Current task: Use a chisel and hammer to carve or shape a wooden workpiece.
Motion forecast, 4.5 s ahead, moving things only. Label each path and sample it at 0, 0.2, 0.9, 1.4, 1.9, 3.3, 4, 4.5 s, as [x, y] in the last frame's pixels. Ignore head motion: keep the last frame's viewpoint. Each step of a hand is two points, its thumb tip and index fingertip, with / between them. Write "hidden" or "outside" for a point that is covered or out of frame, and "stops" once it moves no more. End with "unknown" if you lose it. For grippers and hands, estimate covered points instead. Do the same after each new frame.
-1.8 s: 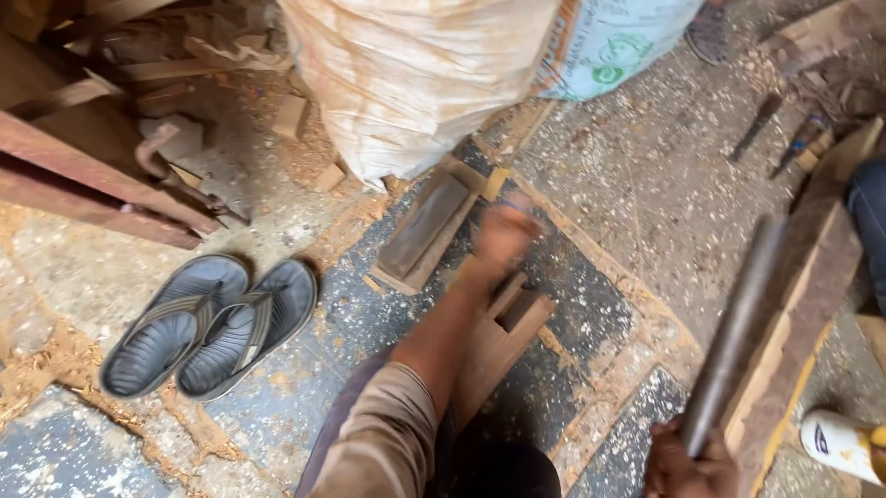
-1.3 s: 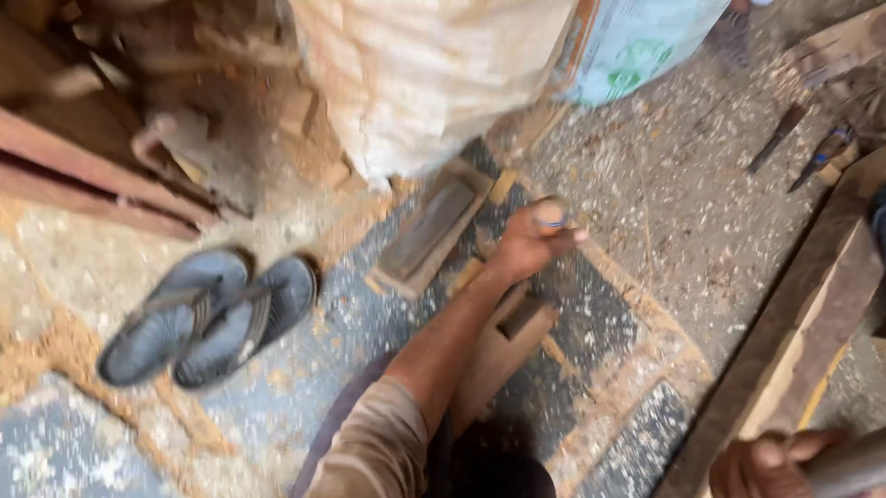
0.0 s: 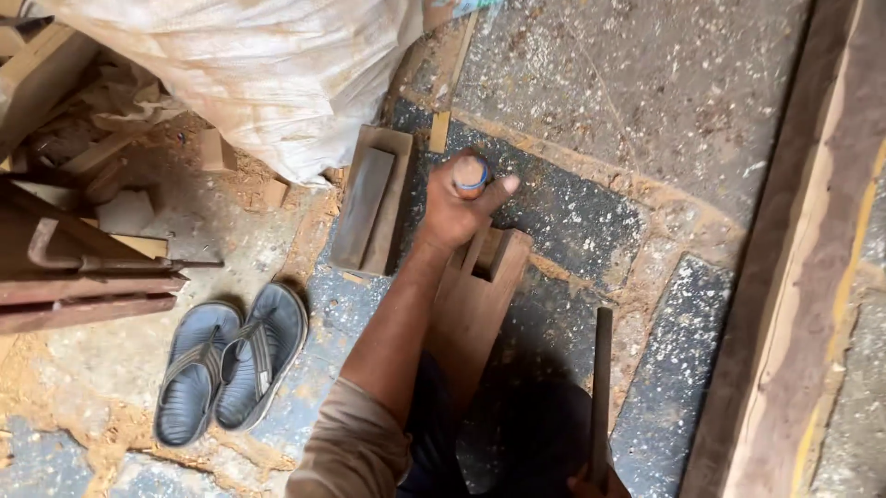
wood-handled chisel with blue ring: [467, 184] [466, 188] [470, 193] [476, 197] [481, 201] [477, 196] [487, 219] [492, 224]
steel striking rod: [601, 398] [588, 397] [597, 380] [684, 186] [571, 133] [730, 218] [504, 189] [515, 202]
left hand: [513, 181]/[483, 190] [513, 182]/[492, 186] [509, 185]/[491, 191] [513, 191]/[496, 197] [519, 196]/[501, 199] [517, 193]/[494, 200] [528, 211]/[518, 200] [531, 229]/[521, 215]
right hand: [575, 478]/[584, 479] [567, 484]/[571, 478] [568, 469]/[577, 464] [620, 351]/[636, 358] [609, 284]/[608, 268] [625, 330]/[639, 333] [569, 287]/[583, 284] [564, 305]/[577, 298]

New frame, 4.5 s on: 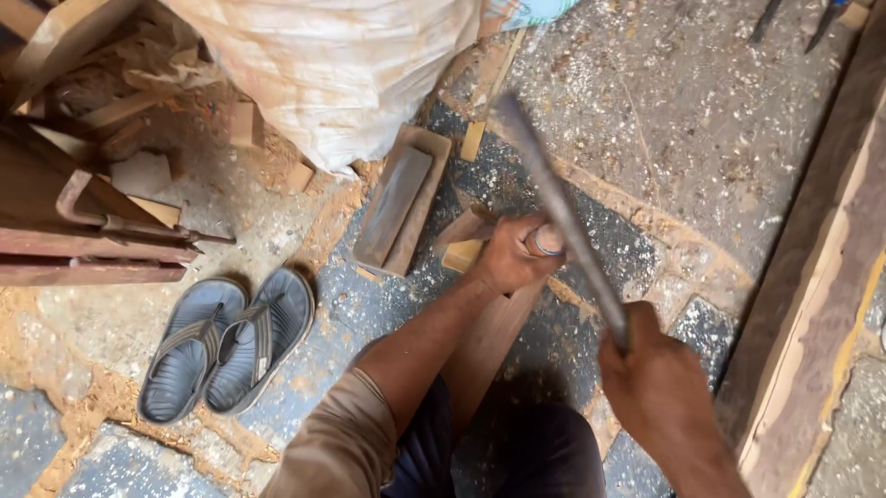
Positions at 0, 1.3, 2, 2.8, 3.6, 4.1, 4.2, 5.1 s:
wood-handled chisel with blue ring: [534, 245] [536, 201] [538, 203] [537, 242] [521, 229] [508, 225] stops
steel striking rod: [568, 228] [760, 209] [636, 210] [772, 285] [771, 283] [627, 185] [601, 195] [623, 167]
left hand: [573, 256]/[565, 242] [568, 210]/[560, 202] [571, 206]/[561, 185] [591, 246]/[582, 232] [561, 215]/[551, 211] [546, 209]/[531, 212] [539, 210]/[527, 214] [541, 218]/[529, 217]
right hand: [602, 337]/[616, 332] [676, 368]/[690, 374] [662, 298]/[675, 294] [713, 319]/[717, 331] [696, 313]/[711, 340] [682, 284]/[708, 282] [637, 275]/[664, 267] [632, 274]/[662, 260]

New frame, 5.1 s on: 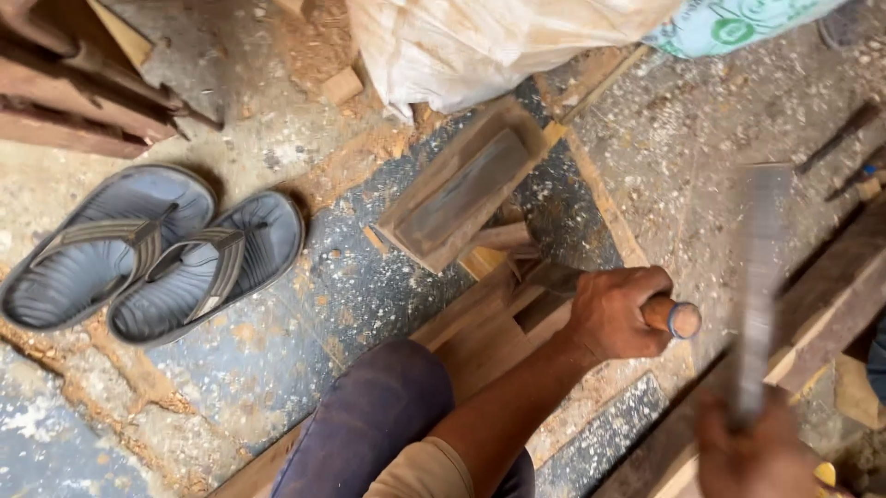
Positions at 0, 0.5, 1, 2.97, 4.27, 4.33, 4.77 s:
wood-handled chisel with blue ring: [623, 300] [615, 295] [613, 299] [612, 311] [588, 294] [577, 294] [579, 300]
steel striking rod: [757, 297] [827, 306] [695, 301] hidden hidden hidden [528, 412]
left hand: [666, 308]/[656, 302] [662, 307]/[653, 295] [657, 302]/[647, 295] [661, 328]/[654, 311] [657, 317]/[629, 319] [658, 317]/[631, 319] [642, 309]/[623, 308]
right hand: [716, 401]/[749, 401] [722, 399]/[750, 406] [680, 395]/[704, 391] [650, 375]/[655, 379] [619, 262]/[613, 279] [608, 250]/[598, 272] [604, 262]/[594, 277]

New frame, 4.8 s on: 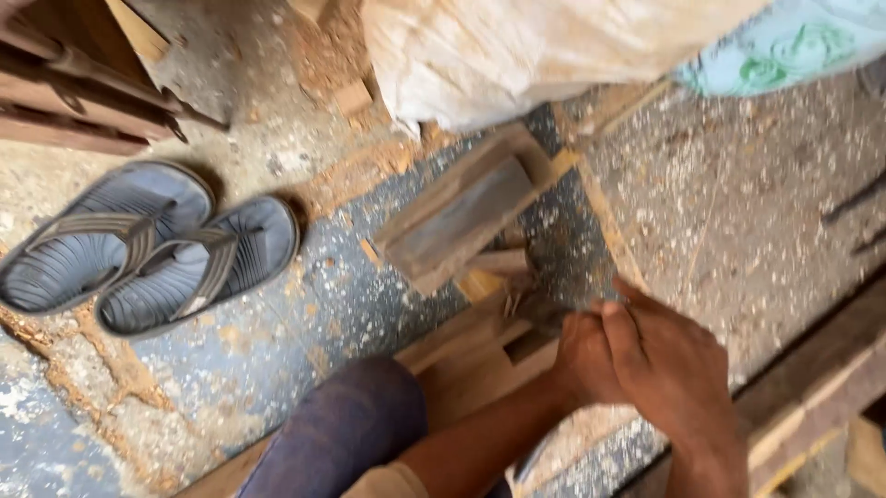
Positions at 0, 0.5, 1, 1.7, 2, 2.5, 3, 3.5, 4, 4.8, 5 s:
wood-handled chisel with blue ring: [588, 336] [573, 334] [573, 330] [593, 328] [574, 327] [569, 334] [602, 339] [601, 330] [588, 313] [604, 350] [600, 340]
left hand: [652, 353]/[632, 349] [649, 345]/[634, 337] [647, 341]/[622, 343] [680, 361]/[657, 355] [648, 347]/[620, 349] [708, 370]/[667, 360] [685, 369]/[652, 357] [650, 348]/[637, 333] [634, 323]/[632, 306] [677, 371]/[658, 362] [649, 359]/[641, 344]
right hand: [620, 301]/[607, 315] [606, 296]/[601, 309] [621, 326]/[614, 307] [654, 338]/[642, 316] [616, 312]/[600, 308] [612, 307]/[599, 310] [666, 300]/[640, 303] [641, 298]/[624, 287] [649, 255]/[609, 283] [687, 334]/[648, 317] [655, 317]/[636, 293]

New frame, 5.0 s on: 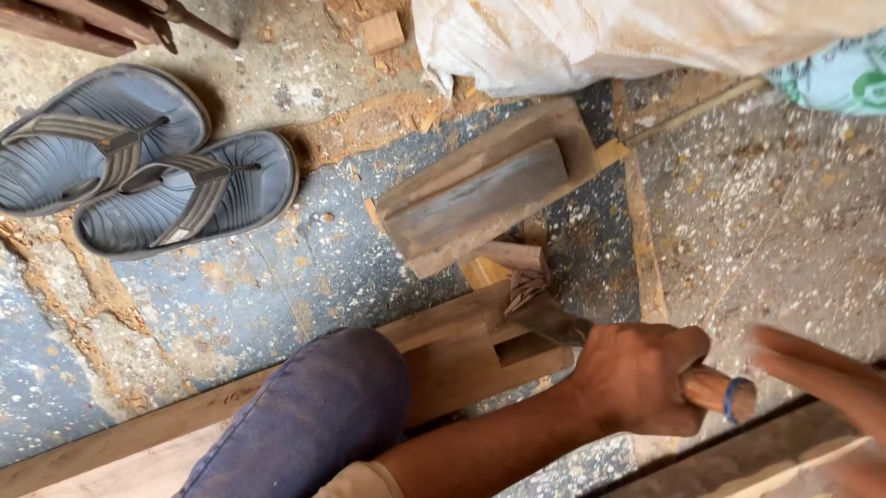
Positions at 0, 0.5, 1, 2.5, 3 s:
wood-handled chisel with blue ring: [637, 362] [608, 352] [607, 345] [626, 349] [641, 412]
left hand: [691, 399]/[686, 379] [670, 397]/[663, 372] [664, 366]/[653, 364] [702, 366]/[698, 354] [588, 308]/[593, 272]
right hand: [719, 361]/[697, 321] [684, 364]/[671, 317] [686, 307]/[640, 309] [810, 397]/[724, 339] [619, 423]/[610, 413]

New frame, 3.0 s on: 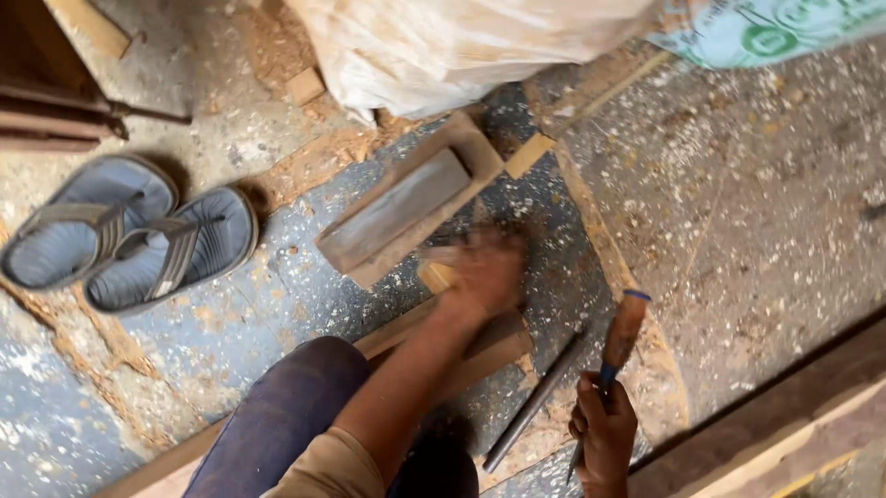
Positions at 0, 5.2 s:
wood-handled chisel with blue ring: [609, 371] outside
triangular wood offcut: [446, 256] [670, 278]
left hand: [524, 279]/[521, 244] [208, 332]/[199, 319]
right hand: [587, 385]/[582, 378] [521, 422]/[524, 417]

